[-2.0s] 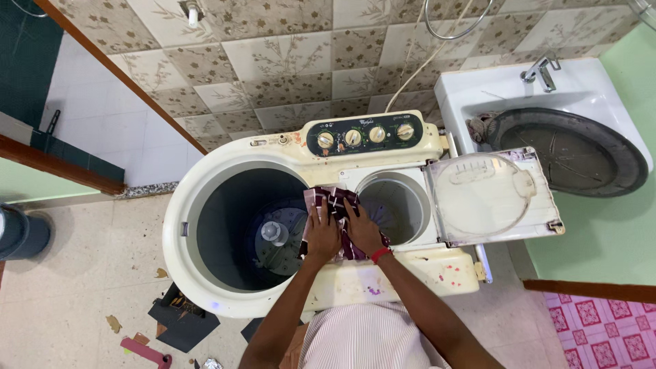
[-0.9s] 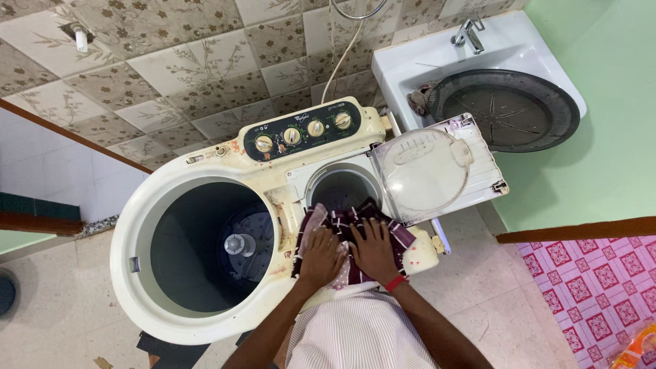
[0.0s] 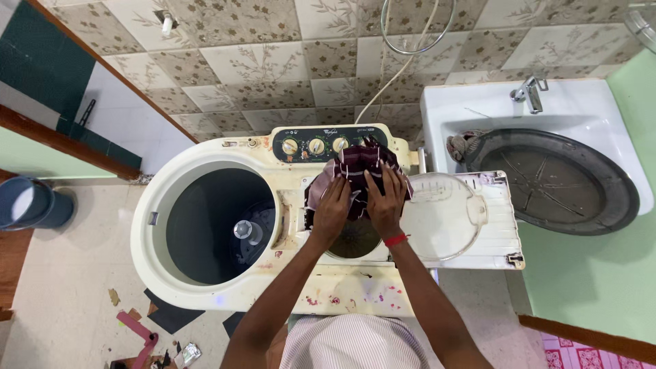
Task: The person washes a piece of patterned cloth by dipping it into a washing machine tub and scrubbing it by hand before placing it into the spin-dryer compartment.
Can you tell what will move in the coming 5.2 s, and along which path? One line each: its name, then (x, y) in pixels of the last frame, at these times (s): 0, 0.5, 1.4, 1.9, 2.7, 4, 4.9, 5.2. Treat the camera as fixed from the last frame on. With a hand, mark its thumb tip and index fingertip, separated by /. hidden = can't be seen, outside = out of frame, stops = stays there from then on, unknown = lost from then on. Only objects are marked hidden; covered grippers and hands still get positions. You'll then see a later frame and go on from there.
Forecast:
maroon patterned cloth: (358, 182) (322, 174) (291, 218) (296, 257) (335, 306) (353, 293) (339, 299) (344, 302)
cream rectangular vented lid: (461, 219) (461, 219) (461, 219) (461, 219) (461, 219) (457, 217) (349, 210) (349, 210)
left hand: (348, 198)/(346, 182) (309, 200)/(304, 174) (288, 246)/(289, 235) (285, 281)/(289, 250) (298, 314)/(321, 310) (322, 300)/(340, 288) (323, 324)/(339, 299) (320, 284)/(321, 254)
right hand: (371, 186)/(367, 173) (326, 186)/(332, 162) (285, 230)/(288, 213) (287, 262)/(299, 241) (422, 270)/(441, 266) (453, 258)/(462, 259) (373, 275)/(392, 266) (374, 307)/(398, 301)

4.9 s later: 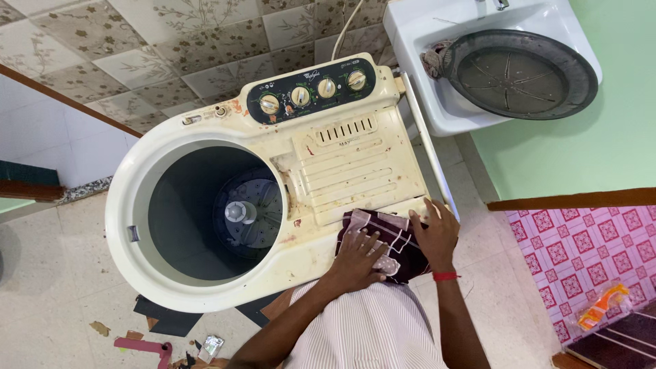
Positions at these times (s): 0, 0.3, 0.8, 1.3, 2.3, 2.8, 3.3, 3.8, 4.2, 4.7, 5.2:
maroon patterned cloth: (384, 246) (387, 248) (376, 224) (360, 202) (340, 144) (384, 143) (410, 182) (403, 152) (409, 202) (314, 197) (289, 183)
left hand: (380, 273)/(387, 246) (360, 239)/(351, 210) (323, 210)/(315, 194) (343, 204)/(331, 177) (325, 161)/(301, 144) (376, 148)/(362, 123) (406, 187)/(393, 161) (401, 156)/(388, 134) (403, 213)/(386, 191) (319, 223)/(292, 214) (282, 216)/(258, 205)
right hand: (409, 215)/(424, 201) (413, 243)/(432, 231) (393, 201)/(412, 185) (344, 197)/(357, 168) (328, 156)/(329, 128) (383, 141)/(393, 113) (411, 183)/(426, 154) (402, 151)/(414, 123) (409, 211)/(414, 181) (311, 217)/(291, 197) (271, 205)/(259, 183)

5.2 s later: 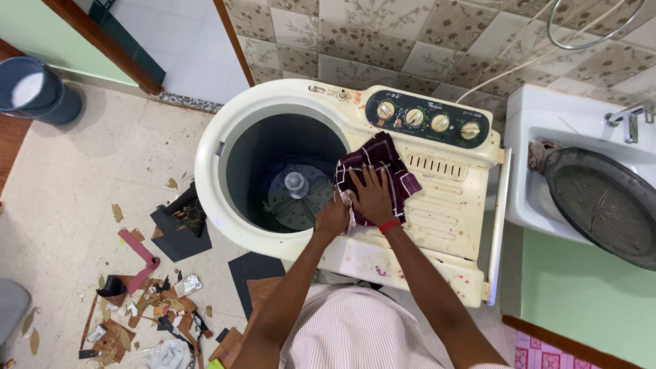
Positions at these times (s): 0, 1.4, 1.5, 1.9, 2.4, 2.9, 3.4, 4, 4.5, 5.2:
maroon patterned cloth: (373, 182) (426, 263) (401, 264) (328, 247) (252, 207) (263, 216) (318, 229) (228, 184) (263, 105) (282, 86)
left hand: (349, 206)/(334, 187) (409, 270)/(407, 242) (385, 272)/(381, 243) (312, 260)/(304, 235) (238, 209)/(236, 191) (249, 221)/(244, 199) (300, 227)/(293, 228) (217, 184)/(218, 164) (240, 110)/(248, 104) (254, 97)/(255, 79)
right hand: (349, 192)/(351, 168) (415, 265)/(433, 250) (392, 265)/(408, 248) (316, 264)/(329, 238) (246, 218)/(260, 206) (258, 229)/(268, 209) (304, 234)/(312, 215) (224, 201)/(241, 187) (233, 105)/(242, 87) (253, 91)/(262, 73)

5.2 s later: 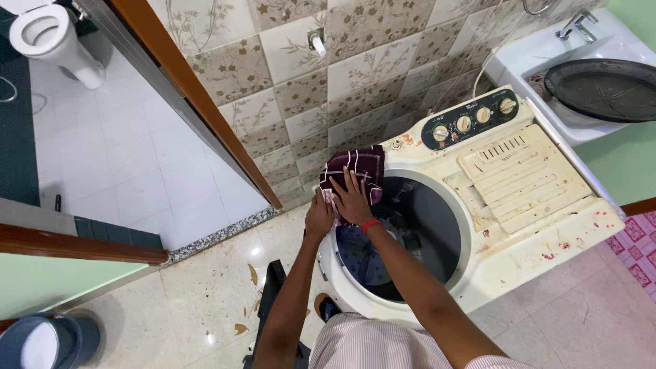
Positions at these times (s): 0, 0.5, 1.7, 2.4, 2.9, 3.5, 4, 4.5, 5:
maroon patterned cloth: (352, 178) (342, 263) (482, 285) (514, 246) (490, 196) (533, 193) (547, 171) (527, 141) (573, 193)
left hand: (329, 203)/(316, 188) (342, 287)/(325, 270) (473, 314)/(458, 288) (502, 265)/(485, 239) (489, 219)/(470, 204) (531, 213)/(512, 193) (548, 184)/(532, 167) (535, 152)/(529, 135) (577, 205)/(570, 184)
right hand: (331, 198)/(328, 179) (345, 285)/(335, 263) (488, 312)/(489, 285) (510, 260)/(516, 238) (491, 213)/(484, 193) (541, 209)/(536, 185) (556, 181)/(561, 156) (535, 152)/(540, 126) (580, 207)/(582, 180)

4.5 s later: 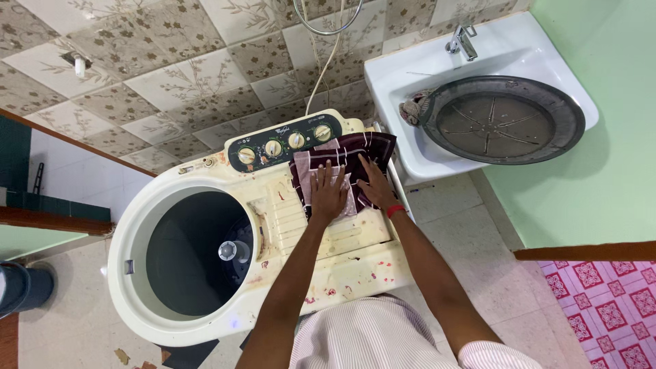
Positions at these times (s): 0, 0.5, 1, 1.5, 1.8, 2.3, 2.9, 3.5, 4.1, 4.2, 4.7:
maroon patterned cloth: (342, 174) (363, 243) (345, 216) (291, 231) (284, 233) (317, 270) (380, 252) (405, 247) (477, 241) (490, 238) (505, 221)
left hand: (347, 188)/(343, 168) (362, 257)/(359, 232) (345, 229)/(339, 208) (290, 256)/(279, 235) (276, 256)/(265, 234) (311, 293)/(306, 265) (373, 266)/(371, 240) (410, 256)/(413, 241) (457, 208)/(466, 203) (468, 201)/(477, 203) (477, 189)/(482, 203)
right hand: (357, 186)/(362, 157) (371, 259)/(381, 228) (352, 230)/(360, 200) (293, 253)/(294, 225) (278, 255)/(279, 227) (315, 290)/(324, 265) (381, 273)/(394, 249) (421, 265)/(426, 244) (524, 189)/(516, 187) (531, 171)/(524, 175) (518, 161)/(512, 161)

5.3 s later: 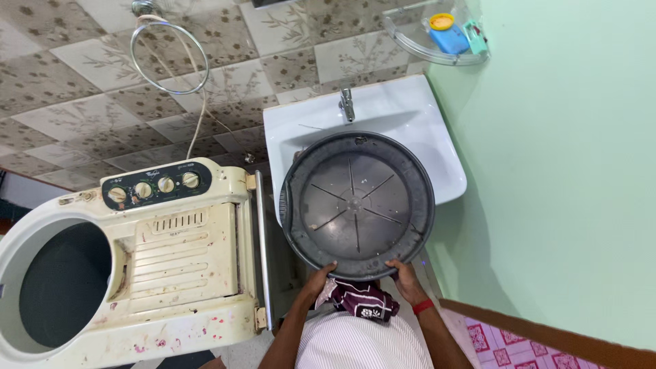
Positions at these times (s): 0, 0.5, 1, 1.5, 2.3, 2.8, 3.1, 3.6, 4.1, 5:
maroon patterned cloth: (359, 300) (369, 311) outside outside outside outside outside outside outside (49, 315)
round dark translucent lid: (356, 205) (355, 211) (300, 282) (195, 343) (89, 309) (12, 297) stops
left hand: (336, 262)/(335, 263) (337, 274)/(335, 271) (287, 359)/(291, 353) outside (100, 366)/(132, 368) outside outside outside outside (49, 334)/(40, 319)
right hand: (387, 258)/(386, 254) (391, 265)/(387, 265) (347, 341)/(341, 339) outside/(258, 363) (140, 332)/(142, 359) (134, 328)/(138, 346) outside/(90, 350) (50, 357)/(36, 344) outside (56, 343)/(53, 323)

